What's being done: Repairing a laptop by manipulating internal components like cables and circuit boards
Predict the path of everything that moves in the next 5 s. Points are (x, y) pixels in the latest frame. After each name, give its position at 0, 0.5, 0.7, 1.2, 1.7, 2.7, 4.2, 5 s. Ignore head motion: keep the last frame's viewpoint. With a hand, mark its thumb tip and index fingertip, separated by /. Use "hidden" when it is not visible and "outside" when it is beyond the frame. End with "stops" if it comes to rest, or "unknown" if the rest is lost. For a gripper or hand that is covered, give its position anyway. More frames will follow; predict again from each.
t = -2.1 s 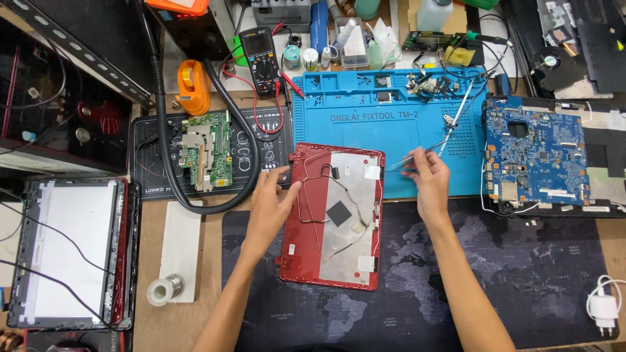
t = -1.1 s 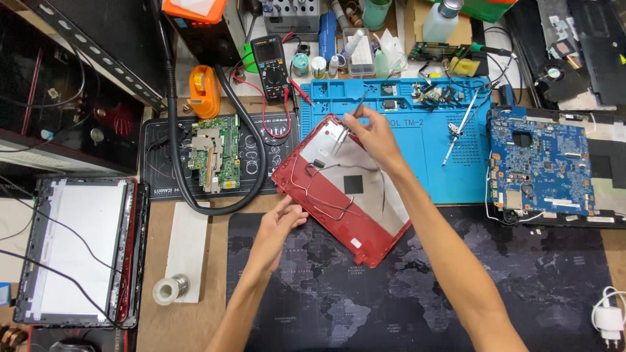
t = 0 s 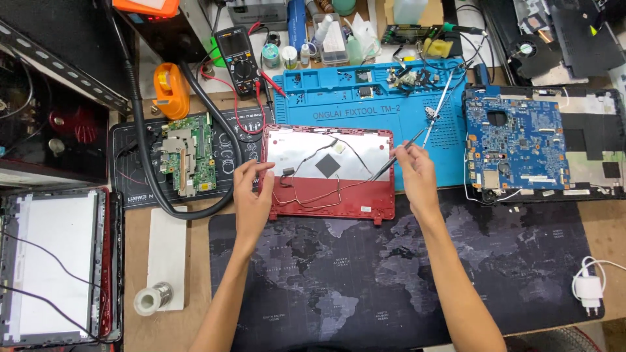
red laptop lid with wires: (329, 173) (331, 174) (333, 174) (333, 182) (304, 177) (172, 209) (71, 262) (63, 263)
metal tweezers: (395, 158) (400, 155) (399, 152) (404, 155) (399, 153) (222, 182) (90, 180) (83, 195)
left hand: (270, 175)/(274, 166) (275, 173)/(279, 163) (270, 169)/(271, 156) (260, 172)/(265, 157) (221, 175)/(225, 159) (57, 262)/(39, 256) outside (10, 324)/outside
right hand: (396, 150)/(388, 155) (403, 144)/(395, 149) (402, 142)/(395, 149) (411, 142)/(401, 153) (388, 158)/(388, 175) (206, 204)/(227, 197) (87, 203)/(98, 196) (68, 216)/(95, 210)

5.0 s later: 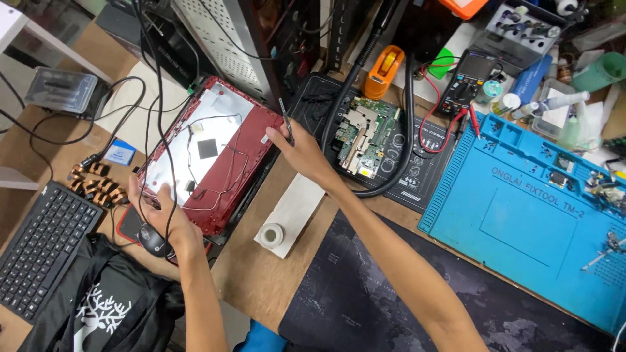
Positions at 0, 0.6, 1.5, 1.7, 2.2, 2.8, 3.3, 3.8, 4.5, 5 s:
metal tweezers: (287, 122) (397, 169) (518, 203) (554, 167) (592, 47) (570, 40) hidden hidden hidden hidden
left hand: (167, 183)/(130, 173) (276, 172)/(270, 150) (461, 179)/(475, 177) (462, 175)/(474, 174) (459, 173)/(468, 168) (460, 171)/(470, 168) (461, 172)/(470, 168) (463, 171)/(474, 171) (390, 150)/(380, 127) (383, 162)/(364, 120)
right hand: (269, 133)/(284, 139) (397, 176)/(392, 157) (523, 200)/(521, 189) (569, 162)/(564, 157) (598, 49)/(601, 40) (569, 45)/(575, 36) (577, 47)/(589, 36) (488, 174)/(493, 190) (482, 206)/(476, 200) (484, 207)/(476, 202)

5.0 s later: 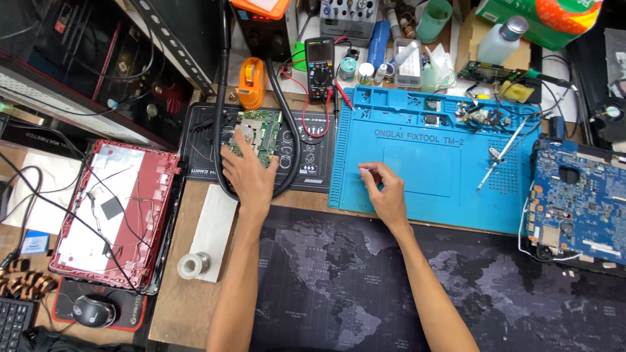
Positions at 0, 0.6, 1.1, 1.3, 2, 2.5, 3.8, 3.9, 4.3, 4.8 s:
green motherboard: (255, 140) (261, 143) (372, 178) (377, 171) (382, 172) (371, 172) (375, 178) (375, 179) (336, 160) (258, 141)
metal heatsink with copper pipe: (248, 135) (253, 137) (371, 168) (376, 163) (377, 164) (291, 133) (260, 144) (260, 144) (260, 144) hidden
left hand: (275, 161)/(236, 132) (275, 172)/(243, 137) (354, 211)/(362, 170) (357, 201)/(366, 163) (363, 180)/(373, 164) (298, 153)/(294, 142) (371, 207)/(374, 170) (372, 207)/(375, 173) (341, 189)/(331, 151) (275, 153)/(246, 142)
right hand: (364, 169)/(358, 167) (366, 168)/(360, 165) (410, 188)/(408, 174) (414, 187)/(413, 172) (414, 189)/(412, 173) (414, 189)/(412, 175) (410, 191)/(405, 178) (410, 191)/(403, 179) (378, 173)/(373, 158) (350, 184)/(344, 173)

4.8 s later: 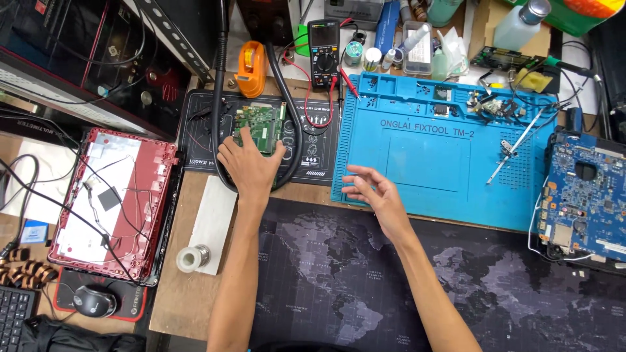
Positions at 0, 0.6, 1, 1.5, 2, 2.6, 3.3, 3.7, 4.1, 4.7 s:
blue motherboard: (589, 200) (589, 200) (589, 200) (589, 200) (606, 201) outside (447, 175) (384, 178) (383, 181) (383, 184)
left hand: (277, 144)/(247, 132) (301, 142)/(282, 128) (439, 172)/(440, 160) (553, 201)/(553, 188) (554, 199)/(557, 180) (562, 203)/(558, 196) (394, 159)/(393, 160) (338, 167)/(337, 172) (341, 170)/(338, 176) (348, 145)/(345, 138)
right hand: (355, 179)/(349, 167) (387, 195)/(379, 182) (476, 208)/(474, 224) outside outside outside (524, 198)/(527, 178) (449, 187)/(444, 175) (442, 186)/(437, 182) (444, 170)/(440, 164)

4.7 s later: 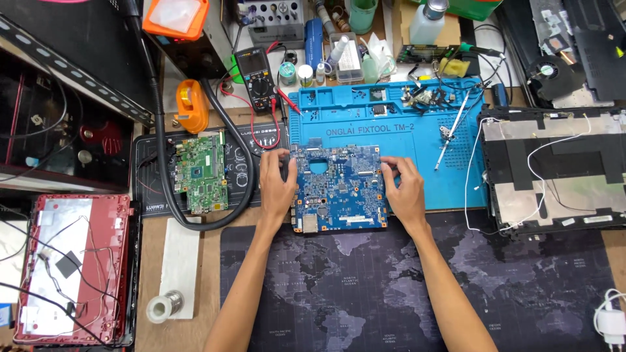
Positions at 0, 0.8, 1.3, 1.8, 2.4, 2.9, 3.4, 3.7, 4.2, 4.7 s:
small bottle with white nozzle: (321, 73) (321, 73) (325, 70) (325, 108) (369, 169) (393, 147) (375, 142) (370, 146) (364, 149) (363, 149)
left hand: (292, 160)/(289, 153) (290, 142)/(292, 139) (285, 142)/(289, 137) (285, 136)/(290, 131) (345, 157)/(349, 158) (293, 147)/(293, 140) (300, 147)/(297, 142) stops
right hand: (386, 165)/(382, 160) (352, 100)/(352, 114) (313, 75)/(320, 58) (310, 119)/(316, 107) (362, 175)/(361, 162) (385, 149)/(393, 140) (368, 143)/(368, 132) (364, 147)/(365, 138) (360, 150)/(362, 143) (360, 150)/(362, 143)

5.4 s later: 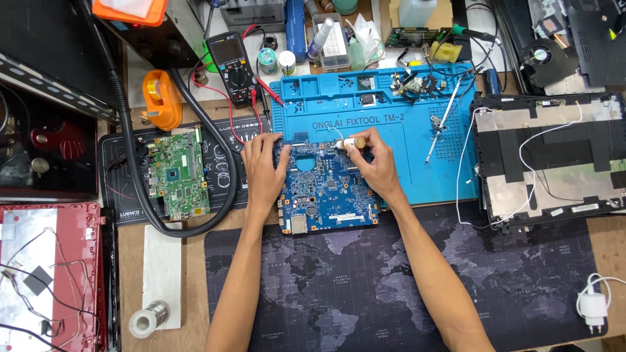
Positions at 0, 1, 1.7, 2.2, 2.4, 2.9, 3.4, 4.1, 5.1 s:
small bottle with white nozzle: (353, 144) (353, 143) (355, 143) (353, 146) (353, 145) (356, 145) (361, 142) (310, 160) (316, 168)
left hand: (288, 146)/(283, 137) (288, 146)/(283, 137) (288, 146)/(283, 138) (288, 146)/(283, 137) (288, 146)/(283, 138) (288, 146)/(283, 138) (289, 147)/(284, 138) (314, 169)/(316, 148) (318, 175)/(326, 159)
right hand: (348, 146)/(350, 139) (348, 146)/(350, 139) (350, 146)/(353, 139) (349, 148)/(352, 142) (349, 148)/(352, 142) (350, 147)/(354, 142) (354, 146)/(364, 137) (310, 174)/(309, 155) (341, 153)/(337, 148)

